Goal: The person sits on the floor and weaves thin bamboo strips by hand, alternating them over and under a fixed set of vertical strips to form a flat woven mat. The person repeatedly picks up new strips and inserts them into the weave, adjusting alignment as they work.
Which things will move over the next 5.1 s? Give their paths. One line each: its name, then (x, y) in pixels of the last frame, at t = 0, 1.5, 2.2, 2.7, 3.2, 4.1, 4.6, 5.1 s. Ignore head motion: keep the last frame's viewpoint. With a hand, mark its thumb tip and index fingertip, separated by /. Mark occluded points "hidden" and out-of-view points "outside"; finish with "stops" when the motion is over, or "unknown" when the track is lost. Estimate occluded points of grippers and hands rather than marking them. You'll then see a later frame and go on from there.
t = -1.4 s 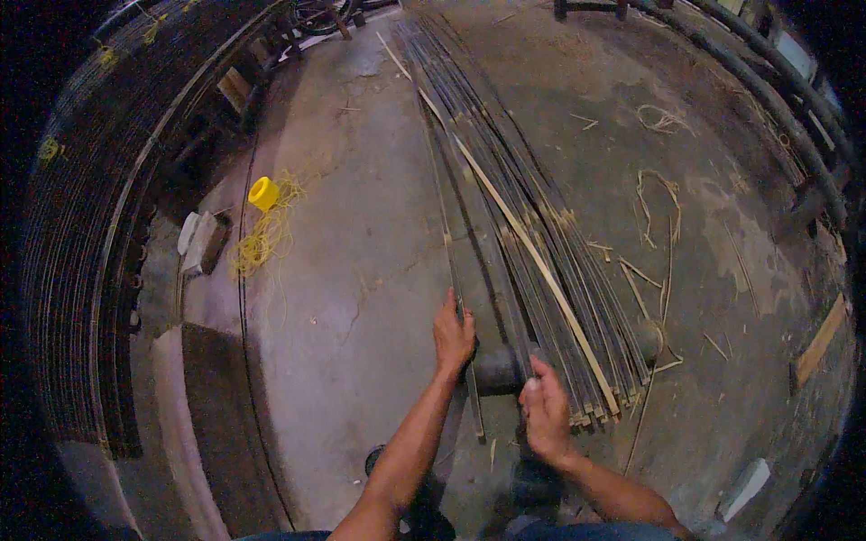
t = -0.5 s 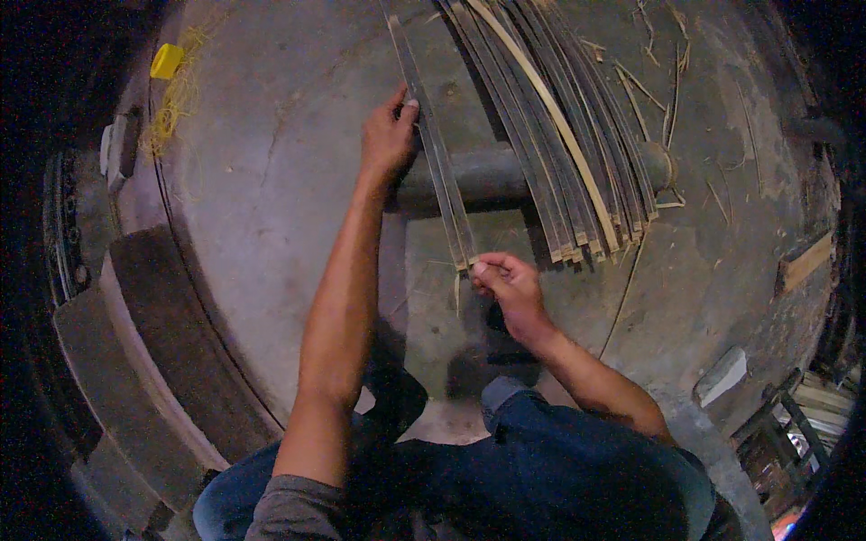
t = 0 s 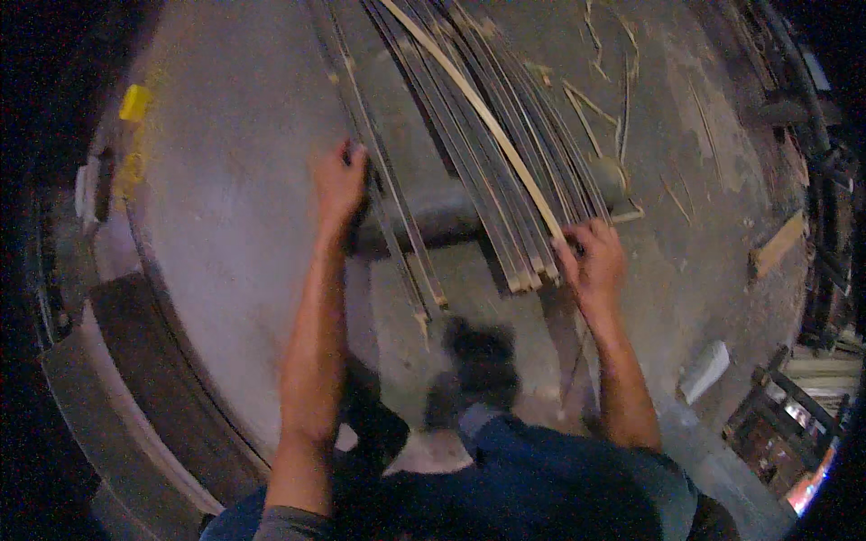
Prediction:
bamboo strip with pale underside: (492, 122) (402, 177) hidden hidden hidden hidden hidden hidden
dark bamboo strip: hidden hidden (409, 160) (359, 52) (413, 177) (349, 68) stops
bamboo strip with pale underside: hidden hidden hidden hidden (461, 163) (442, 167) (356, 46) (356, 46)
left hand: (361, 151)/(343, 138) (404, 147)/(379, 111) (392, 152)/(371, 115) (407, 176)/(385, 140) (391, 155)/(375, 121) (411, 164)/(379, 122) (358, 153)/(353, 165) outside
right hand: (571, 245)/(577, 236) (466, 314)/(461, 302) (489, 309)/(471, 306) (467, 285)/(468, 252) (476, 322)/(472, 314) (494, 306)/(493, 303) (497, 303)/(497, 300) (500, 302)/(501, 298)

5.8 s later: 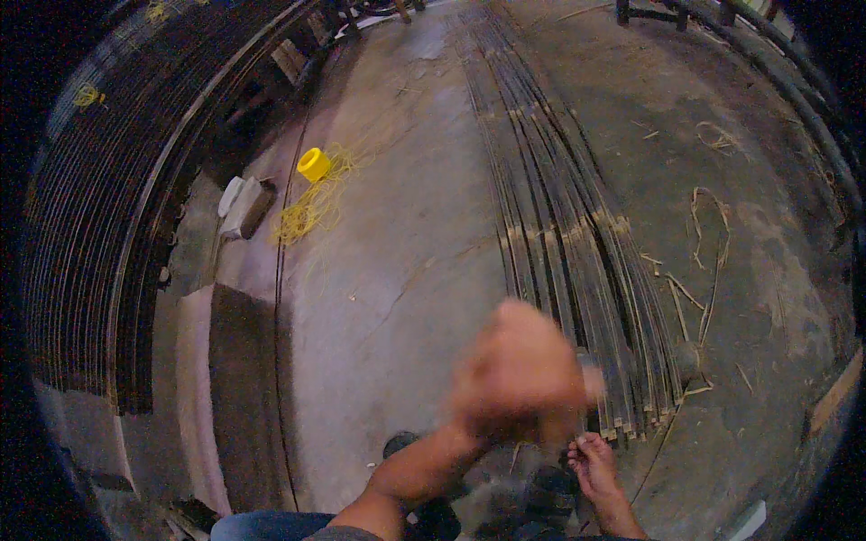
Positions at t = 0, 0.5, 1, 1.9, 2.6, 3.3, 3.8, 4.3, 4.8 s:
bamboo strip with pale underside: (539, 243) (554, 250) (533, 238) (551, 318) hidden hidden hidden hidden hidden
bamboo strip with pale underside: hidden hidden hidden (580, 319) (549, 241) (540, 313) (547, 324) (548, 330) hidden
left hand: (571, 351)/(568, 347) (546, 326)/(538, 293) (533, 329)/(531, 294) (538, 311)/(531, 277) (540, 336)/(529, 292) (538, 307)/(525, 274) (548, 314)/(536, 278) (550, 316)/(542, 282) (551, 322)/(543, 287)
right hand: (581, 440)/(582, 437) (573, 446)/(574, 435) (553, 436)/(560, 416) (589, 433)/(584, 433) (578, 407)/(578, 388) (556, 415)/(561, 398) (555, 438)/(559, 433) (549, 426)/(543, 437) (588, 434)/(579, 424)

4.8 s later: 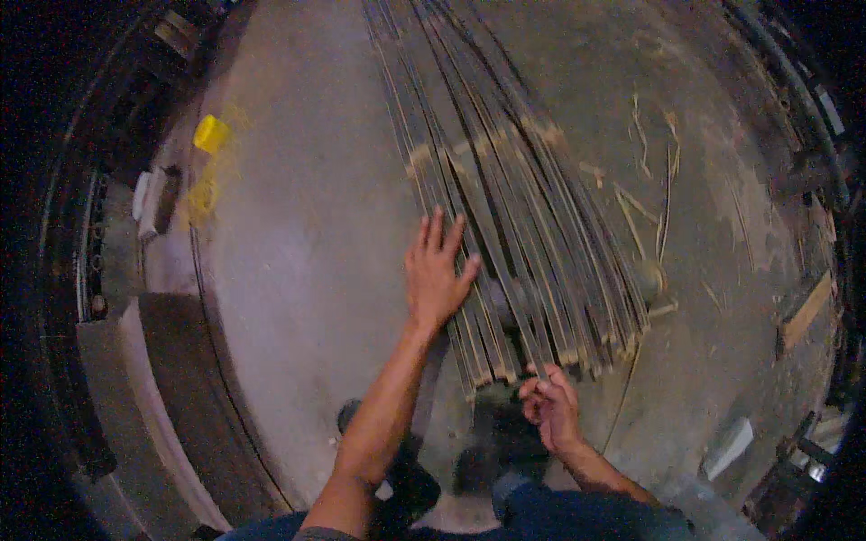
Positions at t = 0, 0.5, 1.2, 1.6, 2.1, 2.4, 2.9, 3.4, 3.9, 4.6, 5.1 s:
dark bamboo strip: (480, 196) (473, 190) (483, 243) (460, 168) (487, 262) (468, 265) (470, 265) hidden hidden hidden hidden
dark bamboo strip: hidden hidden hidden hidden hidden hidden (490, 264) (485, 245) (449, 175) (459, 269) (467, 269)
right hand: (542, 378)/(530, 367) (530, 372)/(520, 357) (537, 374)/(528, 355) (522, 339)/(526, 314) (526, 387)/(532, 364) (510, 405)/(510, 383) (503, 381)/(511, 374) (540, 391)/(531, 374) (511, 361)/(508, 339) (503, 396)/(504, 373) (503, 381)/(510, 376)

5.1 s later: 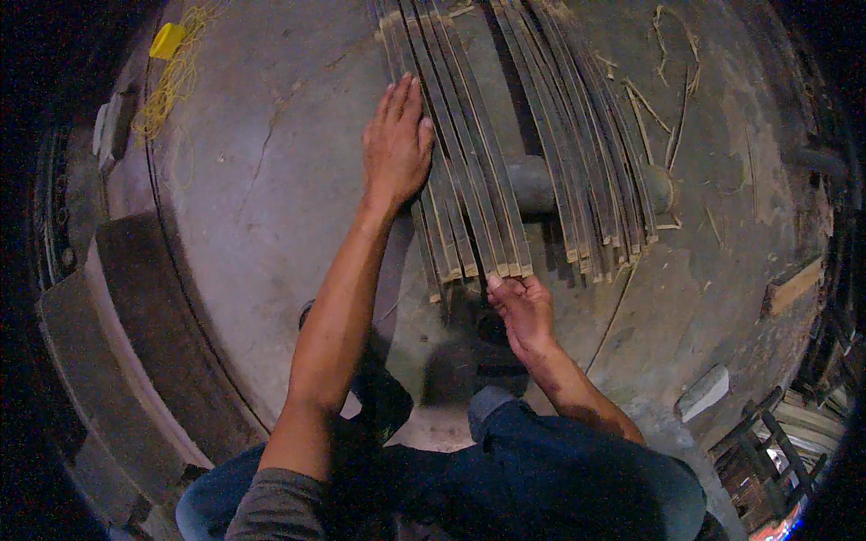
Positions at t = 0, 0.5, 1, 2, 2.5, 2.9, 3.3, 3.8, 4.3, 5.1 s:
dark bamboo strip: hidden (533, 129) (459, 42) (462, 149) (479, 151) (477, 151) (493, 149) (494, 144) hidden hidden
dark bamboo strip: hidden hidden hidden hidden hidden hidden hidden (550, 139) (478, 48) (462, 145)
left hand: (428, 118)/(420, 80) (439, 128)/(426, 86) (457, 158)/(445, 105) (447, 145)/(444, 95) unknown
right hand: (493, 281)/(500, 276) (555, 258)/(550, 254) (517, 262)/(517, 225) (498, 292)/(508, 280) (509, 278)/(514, 276) (522, 285)/(520, 275) (535, 274)/(530, 271) (575, 262)/(564, 261) (544, 255)/(542, 225) (499, 288)/(503, 265)

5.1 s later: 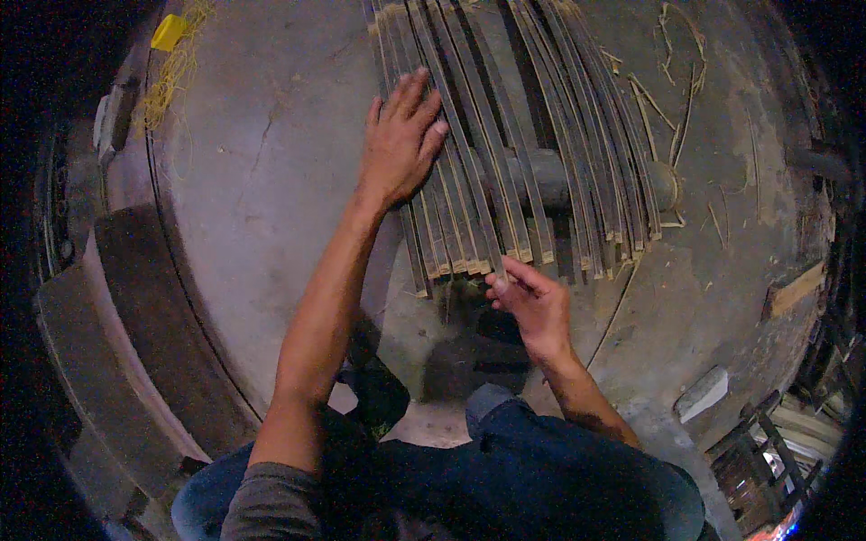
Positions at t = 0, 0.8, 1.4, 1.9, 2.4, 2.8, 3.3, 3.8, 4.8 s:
dark bamboo strip: hidden hidden (489, 35) (436, 17) (434, 145) (429, 149) (434, 147) (441, 144) hidden
left hand: (441, 126)/(434, 95) (444, 123)/(421, 82) (433, 137)/(411, 94) (434, 145)/(412, 101) (428, 131)/(410, 92) (413, 121)/(406, 87) (410, 115)/(403, 83) (430, 124)/(403, 83) (433, 143)/(405, 100)
right hand: (495, 285)/(500, 262) (478, 282)/(480, 275) (546, 250)/(543, 212) (499, 252)/(498, 224) (488, 288)/(478, 274) (477, 304)/(474, 294) (468, 279)/(471, 271) (475, 271)/(474, 271) (564, 237)/(556, 202)

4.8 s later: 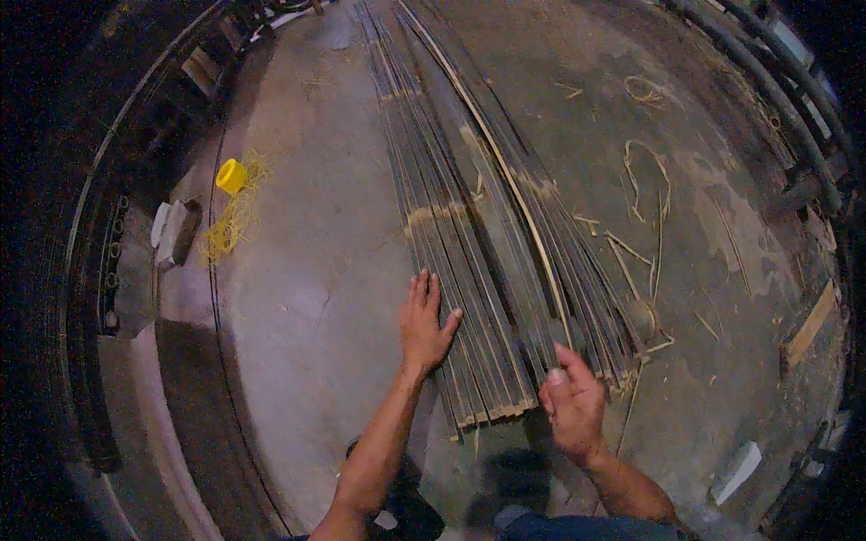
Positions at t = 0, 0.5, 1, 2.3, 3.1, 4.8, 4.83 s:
dark bamboo strip: (510, 223) (448, 291) (456, 325) (429, 322) (431, 324) hidden hidden
thin bamboo strip with pale underside: (521, 203) (521, 203) (521, 203) (521, 203) (521, 203) (482, 322) (482, 322)
left hand: (457, 313)/(433, 278) (450, 324)/(433, 290) (455, 293)/(432, 262) (415, 288)/(414, 283) (412, 289)/(413, 278) (469, 310)/(459, 275) (468, 311)/(459, 276)
right hand: (551, 375)/(547, 350) (492, 401)/(482, 391) (487, 435)/(487, 415) (460, 440)/(461, 431) (463, 415)/(462, 416) (515, 419)/(513, 411) (513, 417)/(512, 410)

